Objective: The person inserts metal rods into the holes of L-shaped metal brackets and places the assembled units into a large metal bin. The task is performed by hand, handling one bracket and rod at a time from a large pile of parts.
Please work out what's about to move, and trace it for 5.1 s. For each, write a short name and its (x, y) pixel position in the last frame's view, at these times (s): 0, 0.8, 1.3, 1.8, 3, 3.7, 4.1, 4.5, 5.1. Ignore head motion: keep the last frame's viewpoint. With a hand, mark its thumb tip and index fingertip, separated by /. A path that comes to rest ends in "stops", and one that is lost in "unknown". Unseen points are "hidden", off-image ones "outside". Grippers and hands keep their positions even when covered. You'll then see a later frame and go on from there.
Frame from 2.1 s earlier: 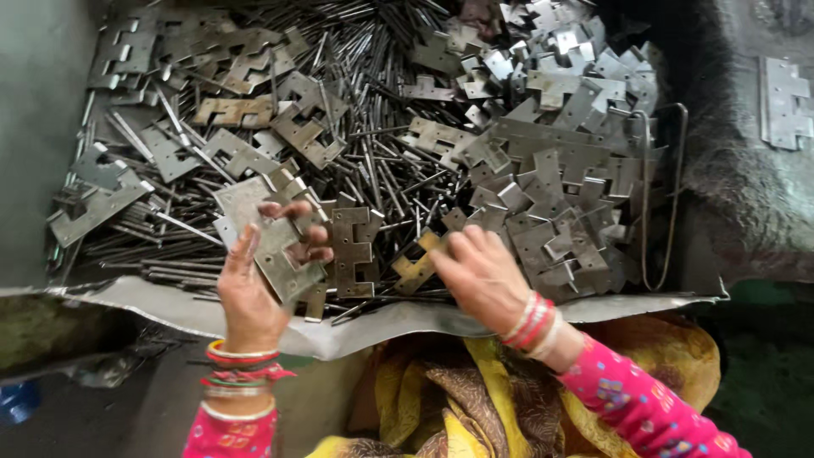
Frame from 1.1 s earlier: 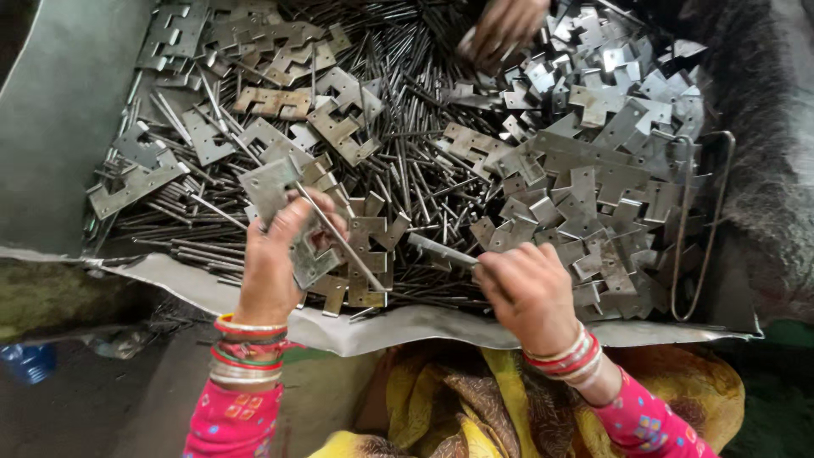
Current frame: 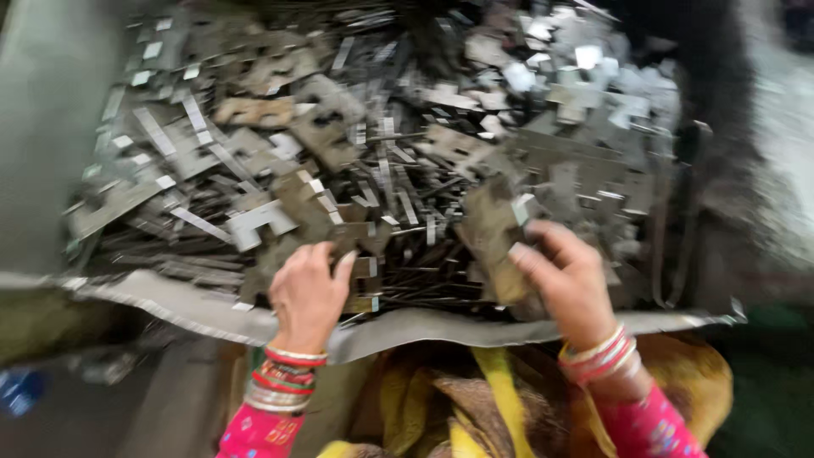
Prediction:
steel hinge leaf with three tabs: (493, 242) (808, 129) (808, 129) (808, 129) hidden hidden hidden hidden hidden
steel hinge leaf with two tabs: (511, 239) outside outside outside hidden hidden hidden hidden hidden
steel hinge leaf with three tabs: (359, 265) (382, 256) (256, 263) (421, 269) (385, 280) (551, 241) outside stops
steel hinge leaf with two tabs: hidden hidden (496, 240) (516, 228) (405, 271) (569, 239) outside stops
thin steel rod: hidden hidden hidden hidden (410, 264) (583, 237) outside hidden hidden
steel hinge leaf with three tabs: hidden hidden hidden hidden hidden (346, 210) (255, 208) (232, 216) (375, 225)
left hand: (353, 255)/(331, 245) (375, 267)/(358, 255) (252, 253)/(272, 246) (412, 270)/(412, 269) (362, 243)/(407, 242) (345, 218)/(344, 211) (259, 209)/(258, 202) (244, 236)/(243, 209) (382, 238)/(367, 231)
right hand: (521, 252)/(523, 234) (667, 174)/(677, 171) (481, 251)/(484, 219) (529, 218)/(549, 202) (419, 300)/(415, 274) (580, 259)/(583, 243) outside (781, 149)/(807, 146) (511, 284)/(538, 266)

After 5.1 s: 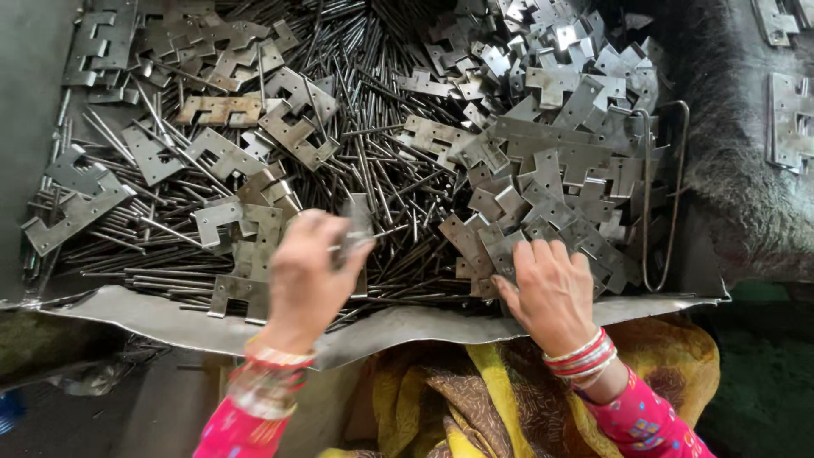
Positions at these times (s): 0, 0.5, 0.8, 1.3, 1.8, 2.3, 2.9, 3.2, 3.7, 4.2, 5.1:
steel hinge leaf with three tabs: (354, 229) (276, 214) (322, 269) (360, 290) (447, 272) (571, 217) outside hidden hidden hidden hidden
steel hinge leaf with two tabs: (515, 252) (516, 254) (511, 236) (379, 284) (462, 267) (592, 215) outside hidden hidden hidden hidden
thin steel rod: (375, 237) (340, 236) (335, 259) (384, 283) (471, 262) (606, 214) hidden hidden hidden hidden hidden
steel hinge leaf with three tabs: hidden hidden (268, 202) (268, 202) (272, 202) (326, 209) (313, 222) (311, 225) (151, 296) (374, 209) (298, 240)
steel hinge leaf with two tabs: hidden hidden hidden hidden hidden hidden hidden hidden hidden (536, 254) (520, 261)
left hand: (362, 242)/(346, 235) (318, 227)/(319, 221) (317, 234)/(345, 233) (343, 255)/(387, 246) (330, 253)/(301, 226) (353, 251)/(320, 228) (258, 215)/(266, 217) (298, 247)/(290, 233) (136, 280)/(165, 275) (377, 222)/(380, 205) (299, 203)/(314, 201)
right hand: (497, 280)/(522, 261) (501, 285)/(522, 261) (521, 259)/(526, 244) (410, 301)/(414, 273) (459, 285)/(457, 270) (586, 235)/(601, 219) outside outside (516, 268)/(532, 236) (530, 276)/(540, 240) (527, 276)/(541, 262)

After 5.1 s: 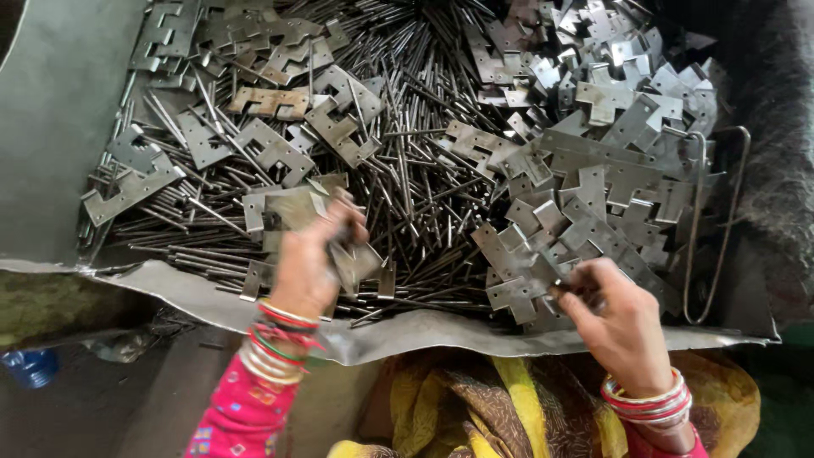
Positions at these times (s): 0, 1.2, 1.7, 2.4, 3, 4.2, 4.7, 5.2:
steel hinge leaf with three tabs: (333, 235) (478, 269) (512, 259) outside outside hidden hidden hidden
steel hinge leaf with two tabs: (553, 277) (499, 266) (525, 260) outside outside hidden hidden hidden
thin steel rod: (337, 201) (510, 262) (527, 258) hidden hidden hidden hidden hidden
steel hinge leaf with three tabs: (379, 280) (374, 274) (394, 270) (260, 244) (413, 279) (379, 280) (452, 283) (515, 263)
steel hinge leaf with two tabs: hidden hidden hidden (520, 292) (490, 296) (397, 276) (471, 276) (534, 262)
thin steel rod: hidden hidden hidden hidden hidden (406, 270) (483, 271) (538, 256)
left hand: (336, 199)/(350, 198) (372, 272)/(372, 255) (390, 277)/(390, 258) (222, 227)/(246, 225) (398, 280)/(400, 279) (381, 242)/(415, 238) (368, 237)/(354, 220) (320, 206)/(341, 197)
right hand: (559, 293)/(575, 280) (499, 285)/(494, 271) (519, 285)/(527, 265) outside (489, 319)/(494, 277) (413, 346)/(423, 307) (479, 300)/(477, 280) (537, 278)/(538, 261)

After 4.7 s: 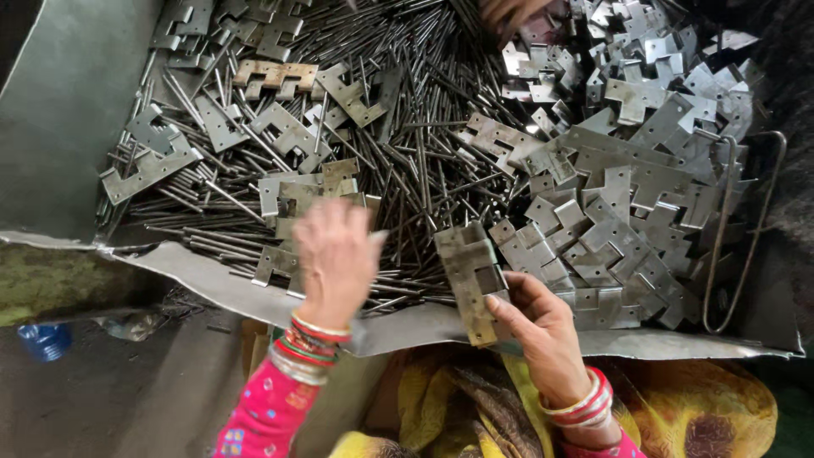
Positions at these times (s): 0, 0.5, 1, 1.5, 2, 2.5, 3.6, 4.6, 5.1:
steel hinge leaf with three tabs: (466, 285) (535, 268) outside outside hidden hidden hidden hidden hidden
steel hinge leaf with two tabs: (485, 279) (552, 268) outside outside hidden hidden hidden hidden hidden
thin steel rod: (496, 274) (554, 261) hidden hidden hidden hidden hidden hidden hidden
steel hinge leaf with three tabs: (356, 229) (355, 223) (395, 268) (297, 254) (436, 276) (436, 268) (426, 268) outside outside
steel hinge leaf with two tabs: hidden hidden hidden hidden (537, 246) (562, 222) (443, 284) outside outside
thin steel rod: hidden hidden hidden hidden hidden (442, 267) (452, 260) outside hidden
steel hinge leaf with three tabs: hidden hidden (350, 208) (350, 208) (350, 208) (350, 208) (350, 208) (297, 194) (333, 269)
left hand: (381, 235)/(367, 217) (336, 203)/(356, 193) (373, 269)/(372, 244) (270, 254)/(286, 238) (419, 282)/(419, 277) (426, 283)/(424, 269) (427, 242)/(447, 235) (233, 198)/(246, 201) (319, 256)/(338, 233)
right hand: (492, 303)/(490, 282) (552, 283)/(554, 266) outside (553, 263)/(581, 237) (521, 263)/(561, 227) (570, 241)/(579, 233) (449, 300)/(448, 270) outside (558, 257)/(577, 238)

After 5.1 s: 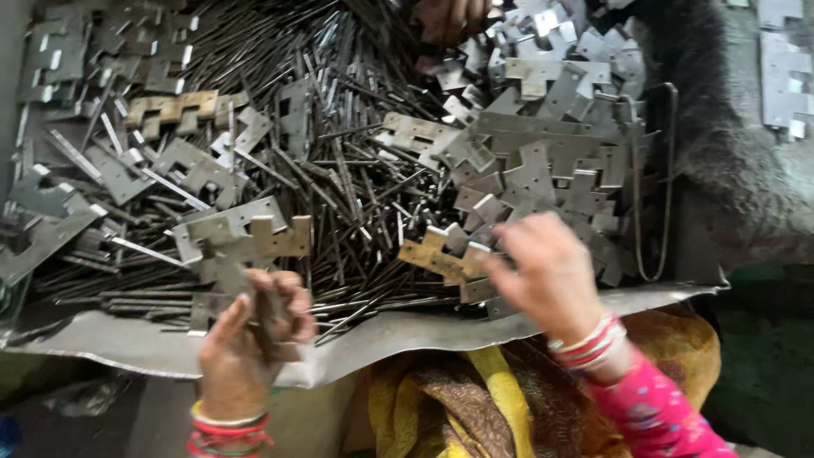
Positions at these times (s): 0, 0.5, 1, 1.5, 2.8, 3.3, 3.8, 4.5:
steel hinge leaf with three tabs: (261, 312) (332, 241) (245, 271) (327, 303) (805, 90) (785, 93) hidden hidden
brass-tinted hinge leaf with two tabs: (443, 257) (434, 252) (465, 232) (360, 290) outside (803, 98) hidden hidden
thin steel rod: hidden hidden (277, 289) (368, 298) outside hidden hidden hidden
steel hinge leaf with three tabs: (228, 256) (228, 256) (228, 256) (228, 256) (168, 263) (259, 270) (328, 231) (294, 225)
steel hinge leaf with two tabs: hidden hidden hidden hidden hidden hidden (467, 278) (518, 261)
left hand: (243, 301)/(262, 271) (343, 259)/(315, 259) (281, 255)/(261, 250) (302, 266)/(352, 254) (126, 239)/(148, 225) (250, 278)/(282, 284) (330, 252)/(314, 243) (319, 242)/(308, 229)
right hand: (492, 251)/(506, 229) (438, 274)/(448, 234) (470, 243)/(475, 230) (377, 271)/(377, 247) outside (560, 205)/(568, 198) (472, 291)/(472, 263) (513, 250)/(518, 246)

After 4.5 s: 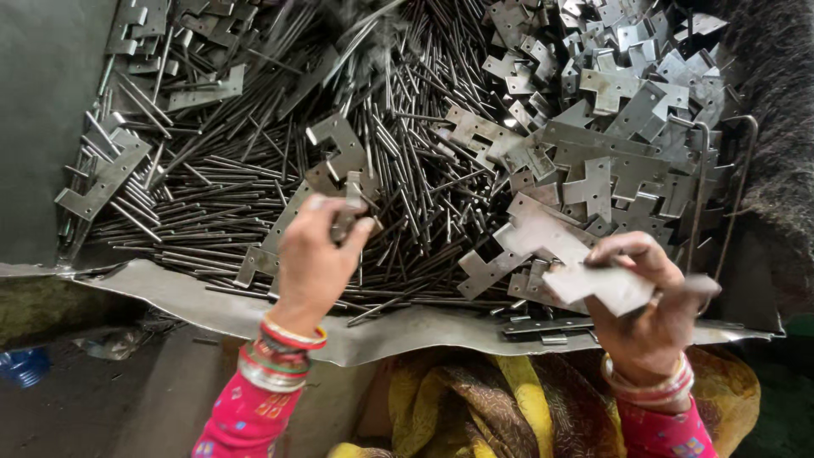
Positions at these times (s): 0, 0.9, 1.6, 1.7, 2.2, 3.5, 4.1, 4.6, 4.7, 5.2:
steel hinge leaf with three tabs: (350, 206) (336, 245) (366, 256) (369, 269) (425, 274) outside hidden hidden hidden hidden
steel hinge leaf with two tabs: (598, 282) (477, 235) (380, 255) (381, 264) (442, 266) outside hidden hidden hidden hidden
thin steel rod: hidden (386, 256) (396, 257) (399, 264) (461, 259) hidden hidden hidden hidden hidden
brass-tinted hinge leaf with three tabs: (323, 208) (323, 208) (323, 208) (323, 208) hidden (318, 275) (358, 174) (287, 221) (324, 245) (384, 262)
steel hinge leaf with two tabs: hidden hidden (494, 250) (494, 250) (494, 250) (494, 250) (514, 236) (492, 278) (473, 274) (397, 260)
thin steel rod: hidden hidden hidden hidden hidden hidden hidden (301, 215) (337, 244) (408, 255)
left hand: (369, 226)/(360, 212) (340, 209)/(361, 210) (337, 222)/(397, 224) (339, 222)/(392, 221) (361, 227)/(346, 211) (301, 229)/(335, 236) (365, 181)/(347, 168) (301, 185)/(309, 181) (323, 204)/(339, 204) (352, 218)/(396, 213)
right hand: (574, 267)/(581, 263) (495, 260)/(499, 236) (406, 291)/(412, 259) (402, 298)/(410, 267) (460, 293)/(454, 271) (520, 266)/(501, 239) (484, 247)/(499, 238) (478, 271)/(463, 250) (478, 265)/(463, 243) (412, 246)/(416, 205)

